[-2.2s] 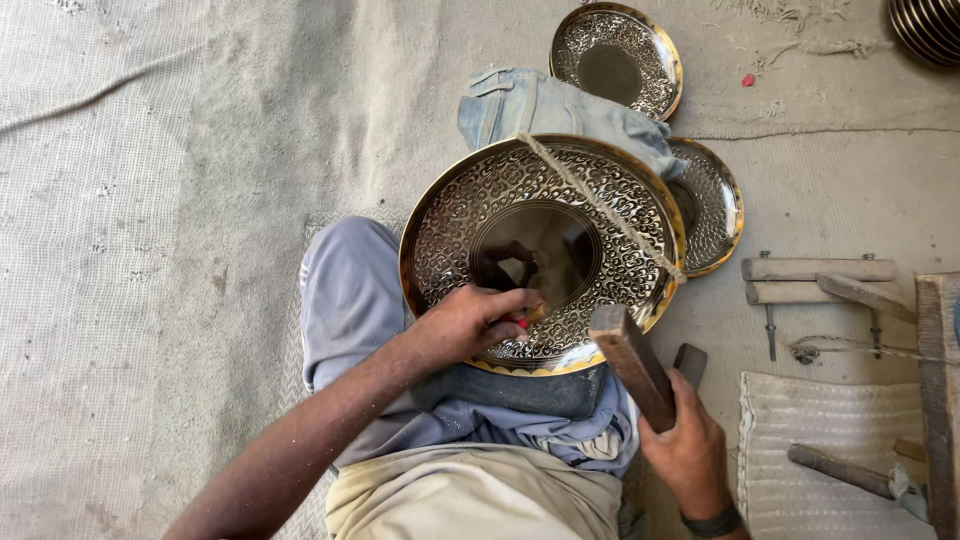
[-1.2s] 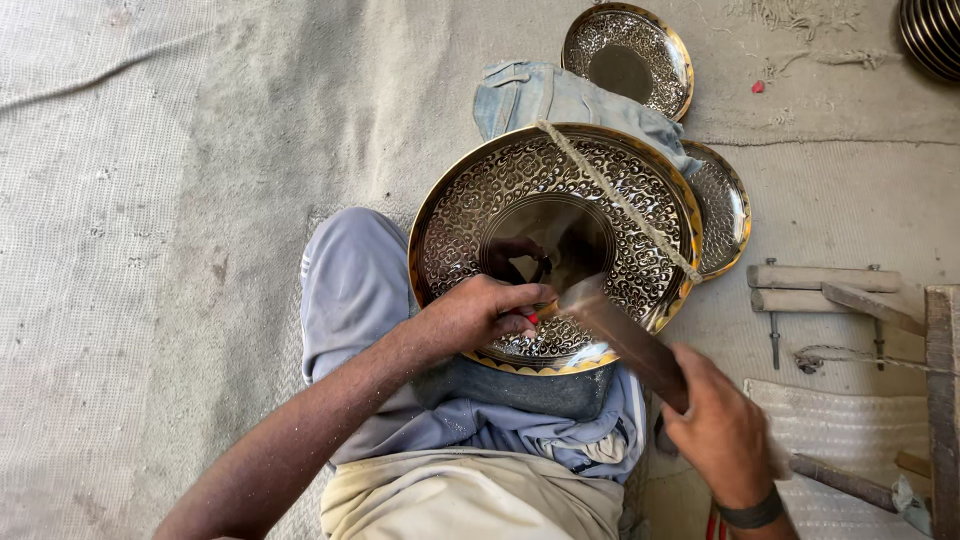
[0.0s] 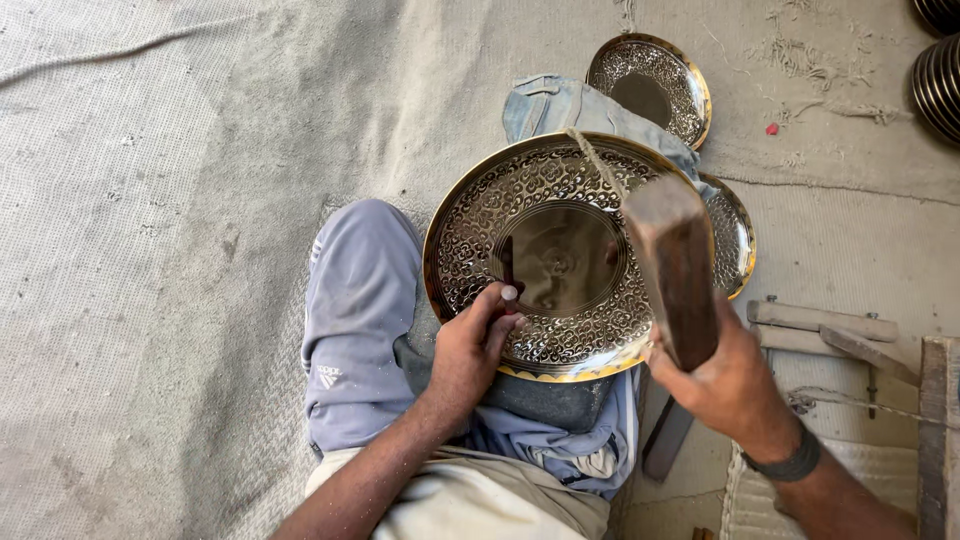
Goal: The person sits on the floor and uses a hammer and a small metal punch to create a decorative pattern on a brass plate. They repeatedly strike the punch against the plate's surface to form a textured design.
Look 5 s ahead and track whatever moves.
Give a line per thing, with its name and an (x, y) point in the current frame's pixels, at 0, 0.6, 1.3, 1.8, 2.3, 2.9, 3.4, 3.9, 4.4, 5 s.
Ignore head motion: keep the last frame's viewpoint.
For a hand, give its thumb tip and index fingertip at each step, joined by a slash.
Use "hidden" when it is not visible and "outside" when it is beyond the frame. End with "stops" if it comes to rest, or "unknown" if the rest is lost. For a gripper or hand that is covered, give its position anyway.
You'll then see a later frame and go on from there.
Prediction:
wooden bar mallet: (684, 293) (638, 332) (643, 331) (699, 345) (656, 376) (671, 384) (650, 384) (657, 355) (631, 314) (639, 334)
small punch with red band: (509, 301) (509, 313) (528, 313) (543, 313) (558, 322) (558, 323) (555, 325) (503, 319) (510, 314) (507, 312)
left hand: (514, 320)/(508, 290) (517, 320)/(511, 289) (517, 321)/(513, 289) (542, 327)/(551, 299) (550, 338)/(574, 305) (548, 337)/(577, 308) (544, 340)/(573, 311) (517, 327)/(504, 304) (522, 332)/(513, 303) (523, 332)/(517, 299)
right hand: (651, 359)/(660, 283) (664, 365)/(670, 286) (670, 365)/(666, 285) (663, 389)/(702, 339) (670, 412)/(704, 365) (663, 425)/(694, 375) (667, 434)/(694, 386) (661, 400)/(694, 342) (679, 364)/(659, 283) (674, 369)/(667, 290)

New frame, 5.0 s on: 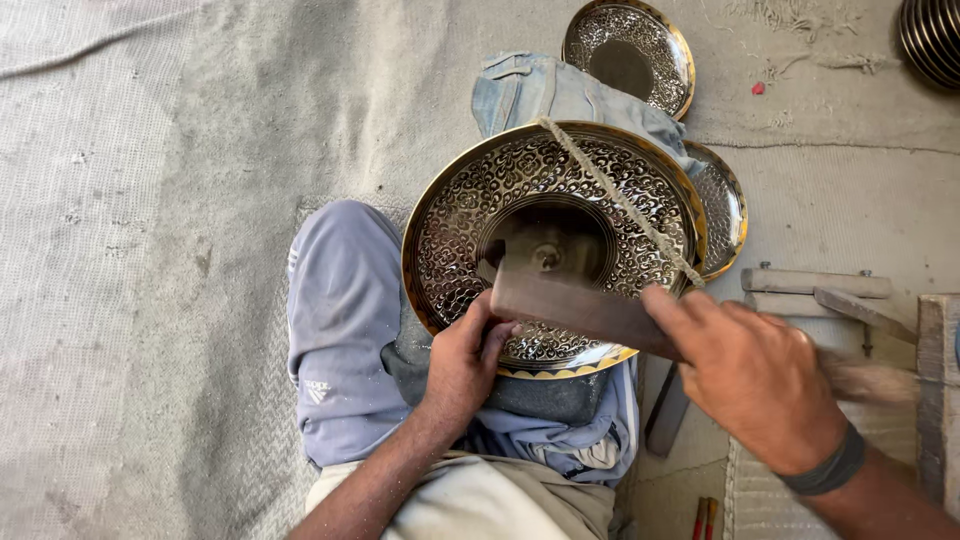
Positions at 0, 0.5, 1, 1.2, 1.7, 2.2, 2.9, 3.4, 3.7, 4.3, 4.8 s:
wooden bar mallet: (630, 321) (632, 311) (708, 283) (771, 354) (753, 376) (646, 371) (674, 367) (730, 369) (640, 367) (726, 366) (701, 366)
small punch with red band: (494, 310) (491, 309) (479, 312) (535, 313) (550, 316) stops
left hand: (513, 328)/(503, 295) (501, 313)/(490, 289) (498, 331)/(488, 294) (534, 337)/(546, 292) (542, 335)/(573, 300) (540, 334)/(572, 296) (544, 329)/(579, 295) (545, 333)/(577, 297) (545, 330)/(578, 301) stops
right hand: (669, 354)/(654, 274) (669, 361)/(682, 288) (659, 320)/(718, 292) (667, 368)/(729, 334) (661, 400)/(705, 364) (657, 407)/(694, 367) (654, 408)/(690, 371) (660, 397)/(696, 367) (652, 413)/(682, 377) (664, 403)/(696, 369) (660, 404)/(693, 376)

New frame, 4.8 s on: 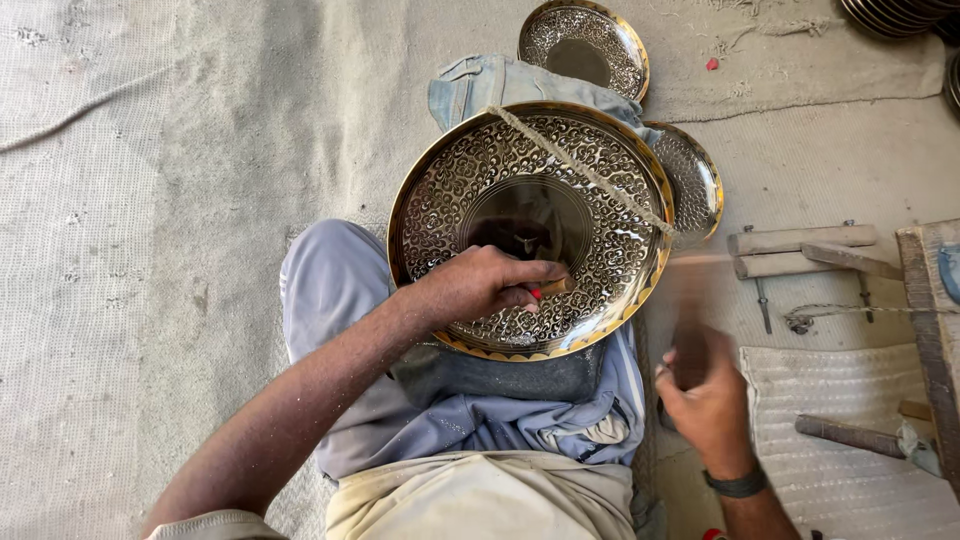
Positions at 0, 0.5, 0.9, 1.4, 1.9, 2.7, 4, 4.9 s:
wooden bar mallet: (693, 322) (644, 327) (645, 335) (713, 328) (644, 329) (657, 302) (638, 315) (701, 316)
small punch with red band: (540, 291) (540, 291) (542, 294) (538, 291) (523, 277) (527, 281) stops
left hand: (535, 307)/(565, 271) (537, 307)/(568, 271) (537, 308)/(569, 273) (532, 309)/(566, 274) (517, 302)/(530, 268) (525, 305)/(538, 259) (521, 303)/(544, 262) (518, 305)/(544, 265)
right hand: (658, 366)/(686, 333) (656, 376)/(683, 333) (658, 377)/(685, 335) (657, 377)/(686, 335) (655, 382)/(684, 332) (660, 360)/(679, 313) (650, 366)/(671, 325) (655, 363)/(679, 319)

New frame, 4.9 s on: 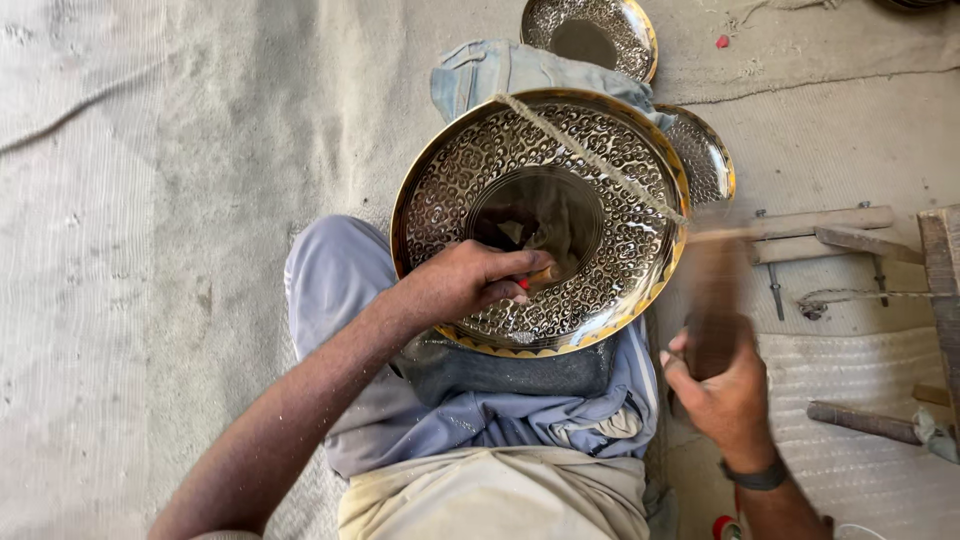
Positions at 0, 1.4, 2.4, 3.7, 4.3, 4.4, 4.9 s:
wooden bar mallet: (714, 307) (672, 304) (644, 318) (643, 317) (715, 309) (630, 325) (657, 317)
right hand: (666, 356)/(691, 311) (653, 358)/(676, 317) (653, 363)/(677, 322) (650, 363)/(673, 324) (647, 368)/(674, 326) (646, 373)/(670, 322) (658, 369)/(689, 316)

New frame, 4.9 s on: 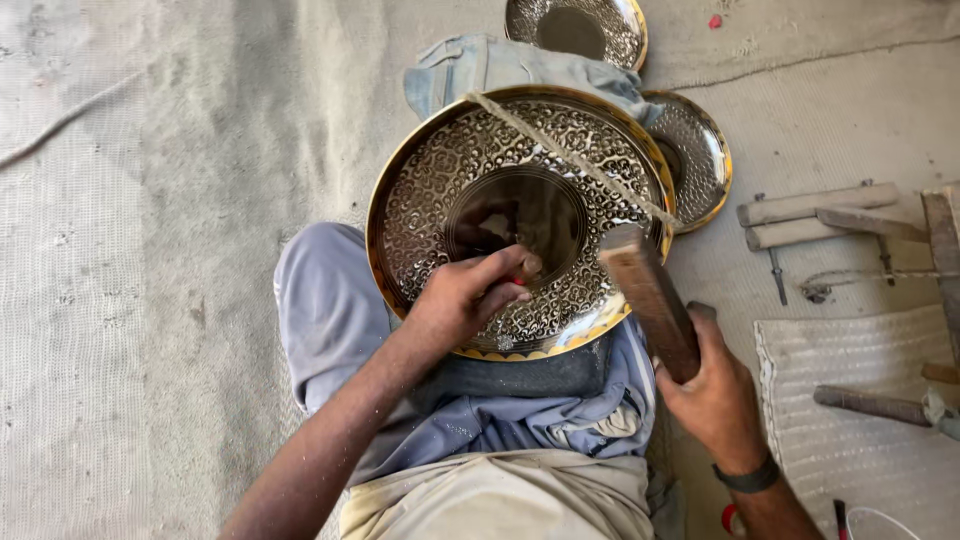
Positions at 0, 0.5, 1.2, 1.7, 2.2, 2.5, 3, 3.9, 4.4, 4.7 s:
wooden bar mallet: (657, 310) (644, 290) (726, 292) (755, 291) (644, 313) (672, 314) (762, 321) (676, 325) (676, 327) (668, 258)
small punch with red band: (522, 274) (531, 279) (533, 276) (535, 279) (537, 281) (528, 270) (549, 286) (551, 293) (549, 293) (477, 262)
left hand: (528, 298)/(532, 255) (534, 300)/(539, 260) (536, 297)/(547, 254) (533, 298)/(548, 255) (534, 303)/(553, 260) (535, 294)/(549, 252) (548, 309)/(572, 270) (548, 312)/(578, 272) (544, 312)/(575, 276) (490, 281)/(489, 234)
right hand: (660, 364)/(690, 308) (669, 336)/(682, 286) (678, 336)/(704, 294) (674, 346)/(699, 301) (676, 353)/(703, 304) (664, 373)/(694, 323) (668, 365)/(701, 332) (679, 374)/(701, 328) (663, 369)/(702, 332) (618, 311)/(664, 278)

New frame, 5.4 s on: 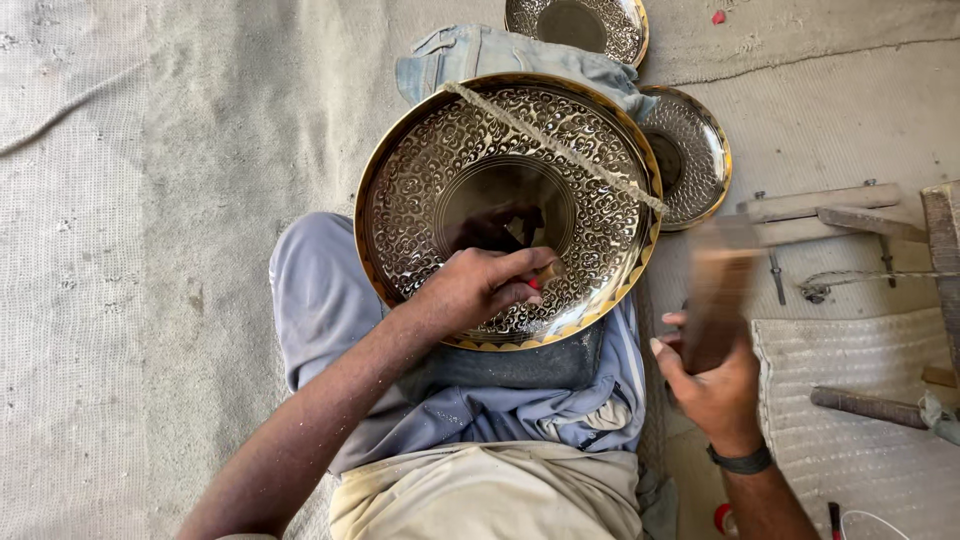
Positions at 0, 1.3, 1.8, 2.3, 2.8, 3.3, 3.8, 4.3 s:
wooden bar mallet: (714, 307) (649, 323) (664, 313) (738, 328) (676, 319) (653, 321) (768, 316) (653, 320)
right hand: (664, 344)/(699, 298) (678, 366)/(700, 312) (660, 378)/(677, 332) (660, 371)/(693, 317) (669, 371)/(700, 314) (682, 375)/(703, 321) (668, 359)/(705, 307) (665, 365)/(692, 318)

